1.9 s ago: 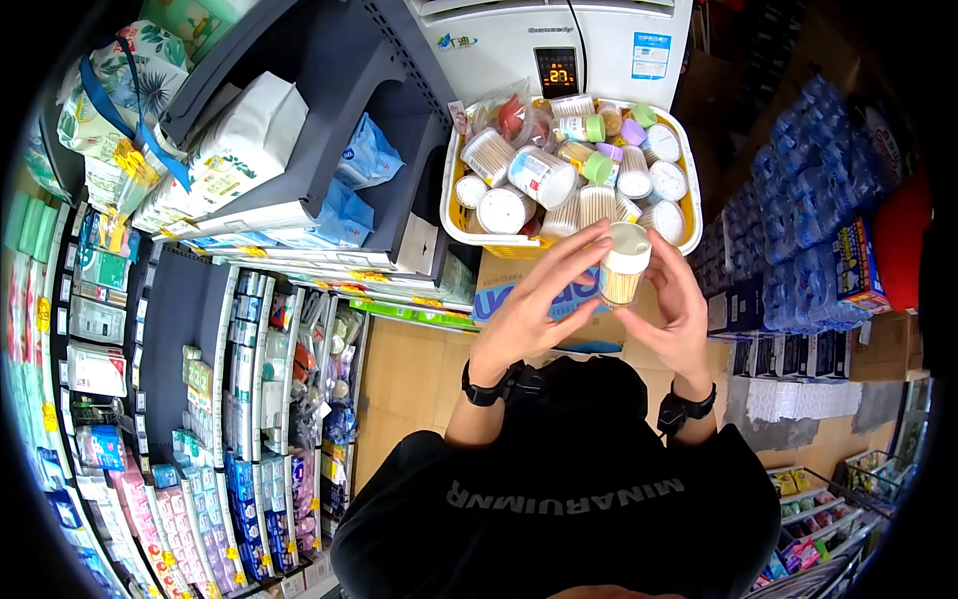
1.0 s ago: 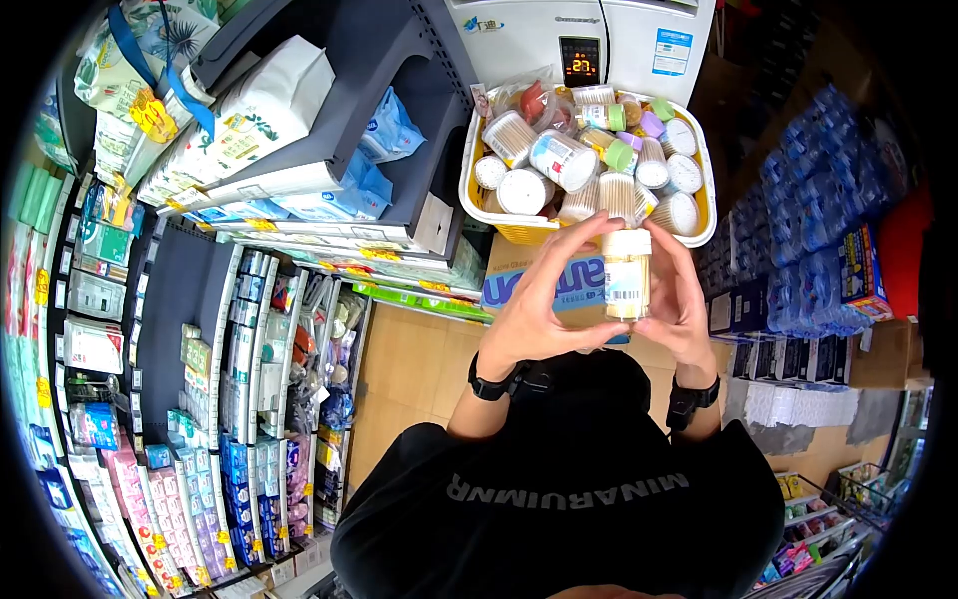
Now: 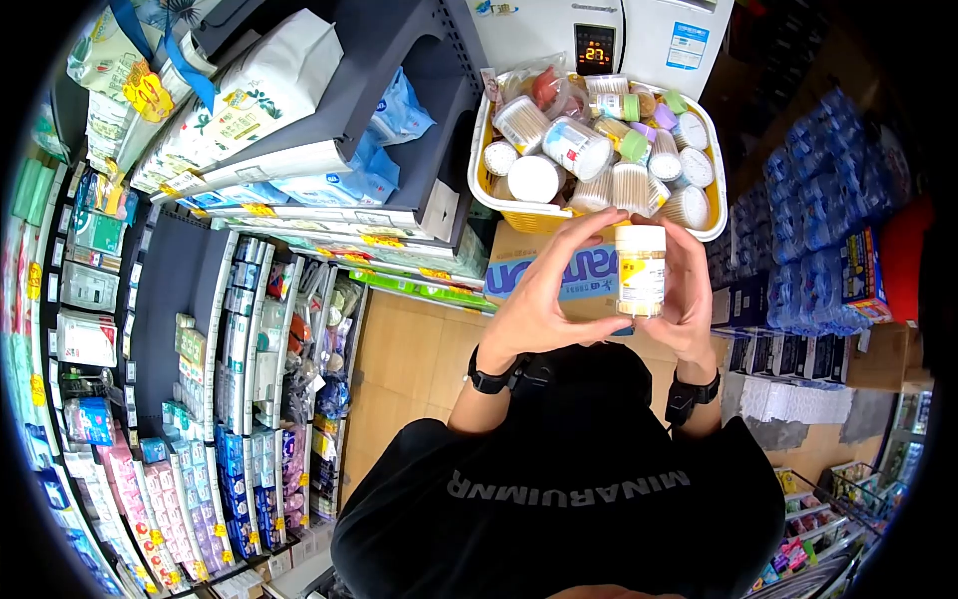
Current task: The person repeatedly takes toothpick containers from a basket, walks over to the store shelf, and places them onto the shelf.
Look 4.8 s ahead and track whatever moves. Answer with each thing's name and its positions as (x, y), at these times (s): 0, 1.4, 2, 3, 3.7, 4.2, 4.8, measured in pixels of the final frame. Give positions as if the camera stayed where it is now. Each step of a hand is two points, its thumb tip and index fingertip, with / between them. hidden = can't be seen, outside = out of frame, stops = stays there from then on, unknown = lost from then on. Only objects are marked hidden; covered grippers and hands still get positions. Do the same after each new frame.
white-lidded toothpick container: (641, 270) (621, 250) (629, 254) (641, 249) (625, 242) (571, 239) (362, 327)
left hand: (623, 327)/(610, 213) (602, 264)/(584, 203) (620, 270)/(612, 235) (633, 283)/(617, 255) (613, 247)/(605, 201) (572, 277)/(541, 206) (379, 358)/(340, 321)
right hand: (633, 319)/(659, 219) (644, 279)/(642, 211) (652, 250)/(641, 212) (664, 240)/(652, 209) (632, 289)/(656, 212) (581, 271)/(597, 207) (385, 343)/(358, 292)

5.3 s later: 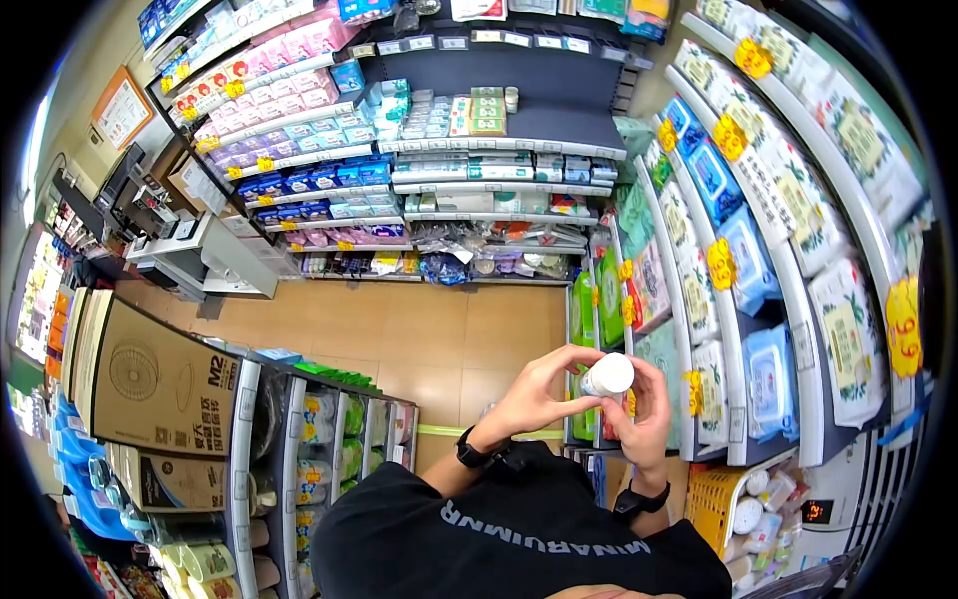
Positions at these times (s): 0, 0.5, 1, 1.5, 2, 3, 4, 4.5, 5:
white-lidded toothpick container: (606, 376) (537, 289) (517, 228) (538, 160) (538, 144) (517, 109) stops
left hand: (596, 403)/(600, 357) (528, 312)/(528, 272) (514, 244)/(508, 215) (538, 175)/(528, 151) (535, 153)/(529, 133) (506, 113)/(500, 109) (498, 107)/(493, 106) (495, 100)/(496, 100) (506, 122)/(507, 119)
right hand: (603, 400)/(627, 356) (530, 310)/(554, 272) (513, 240)/(527, 210) (537, 167)/(544, 144) (538, 150)/(544, 132) (514, 111)/(522, 101) (510, 113)/(520, 104) (520, 104)/(524, 99) (529, 128)/(532, 114)

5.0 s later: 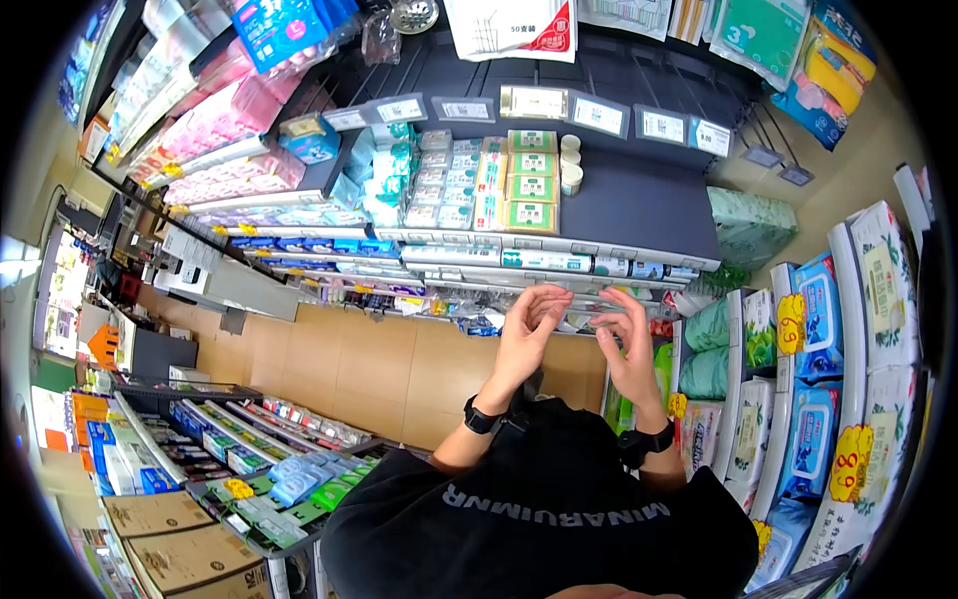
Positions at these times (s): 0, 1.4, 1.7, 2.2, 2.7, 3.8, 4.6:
left hand: (560, 306)/(562, 291) (540, 555)/(557, 538) (547, 592)/(567, 579) outside outside unknown
right hand: (597, 332)/(608, 292) (545, 587)/(576, 568) outside outside outside outside outside

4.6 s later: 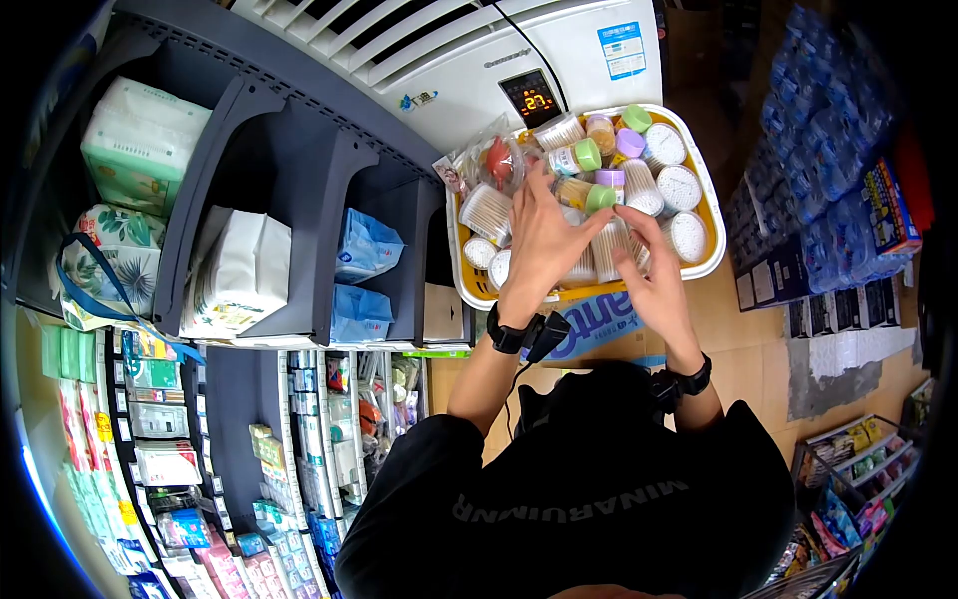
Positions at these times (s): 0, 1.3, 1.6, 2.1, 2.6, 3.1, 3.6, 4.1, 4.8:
green-lidded toothpick container: (587, 195) (582, 232) (548, 269) (432, 374) (355, 477) (317, 522) (304, 520) (300, 509) (310, 514)
left hand: (607, 218)/(538, 160) (583, 251)/(535, 206) (493, 292)/(500, 272) (404, 409)/(401, 393) (370, 509)/(314, 492) (333, 546)/(292, 532) (319, 544)/(285, 529) (307, 531)/(285, 513) (296, 526)/(289, 516)
right hand: (620, 252)/(623, 209) (589, 272)/(606, 230) (552, 302)/(562, 258) (436, 392)/(416, 353) (349, 480)/(330, 462) (311, 531)/(291, 512) (309, 538)/(282, 510) (297, 526)/(284, 500) (313, 535)/(304, 507)

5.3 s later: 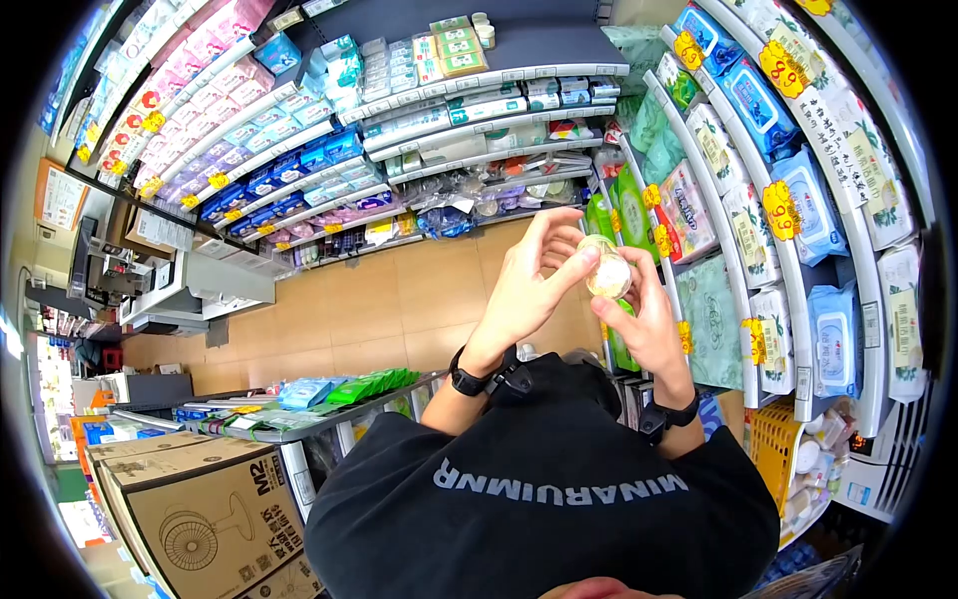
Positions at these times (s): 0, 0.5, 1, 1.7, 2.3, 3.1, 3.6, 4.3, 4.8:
green-lidded toothpick container: (603, 268) (606, 248) (615, 249) (604, 259) (590, 260) (572, 263) (573, 224) (562, 103) (534, 74)
left hand: (595, 255)/(579, 217) (583, 252)/(587, 211) (592, 265)/(593, 212) (597, 275)/(588, 209) (581, 272)/(582, 208) (569, 295)/(558, 240) (570, 250)/(558, 200) (563, 117)/(547, 83) (531, 87)/(515, 64)
right hand: (589, 301)/(610, 254) (591, 293)/(627, 224) (612, 299)/(656, 212) (604, 310)/(636, 235) (595, 317)/(630, 233) (569, 297)/(592, 237) (570, 247)/(588, 196) (562, 112)/(565, 82) (532, 81)/(534, 57)

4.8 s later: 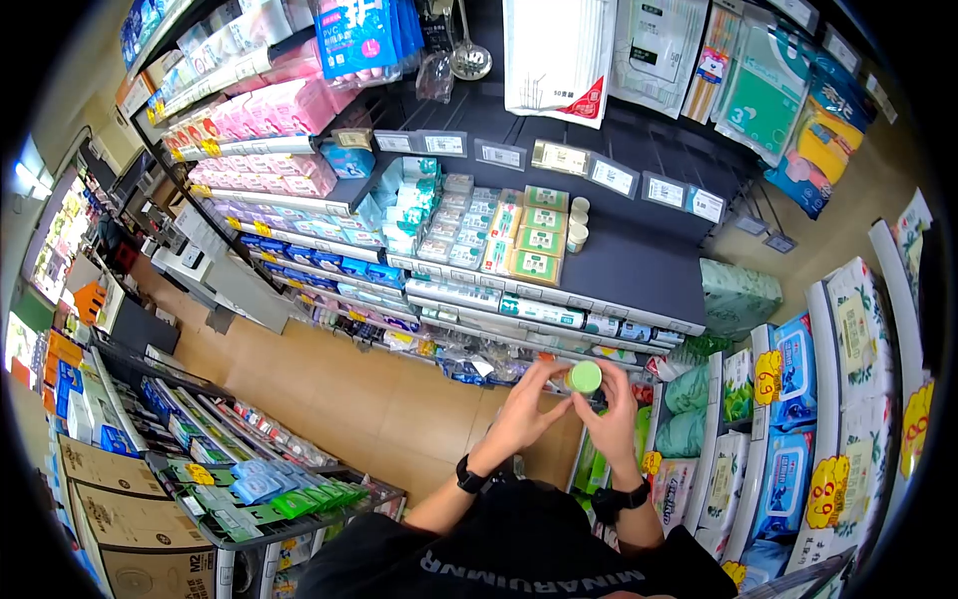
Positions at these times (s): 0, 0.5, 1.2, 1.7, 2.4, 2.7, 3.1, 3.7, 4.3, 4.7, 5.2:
green-lidded toothpick container: (584, 379) (584, 276) (578, 252) stops
left hand: (569, 402)/(568, 365) (570, 291)/(571, 263) (566, 267)/(567, 249) (565, 265)/(567, 247) (541, 264)/(550, 242) (525, 278)/(529, 259) (509, 356)/(513, 330) (523, 437)/(527, 407) (478, 513)/(488, 485) (491, 594)/(511, 573) outside
right hand: (574, 396)/(595, 362) (578, 283)/(591, 262) (572, 255)/(587, 240) (571, 255)/(586, 242) (580, 264)/(590, 247) (580, 289)/(585, 263) (578, 364)/(579, 333) (579, 465)/(587, 434) (526, 553)/(539, 530) outside outside

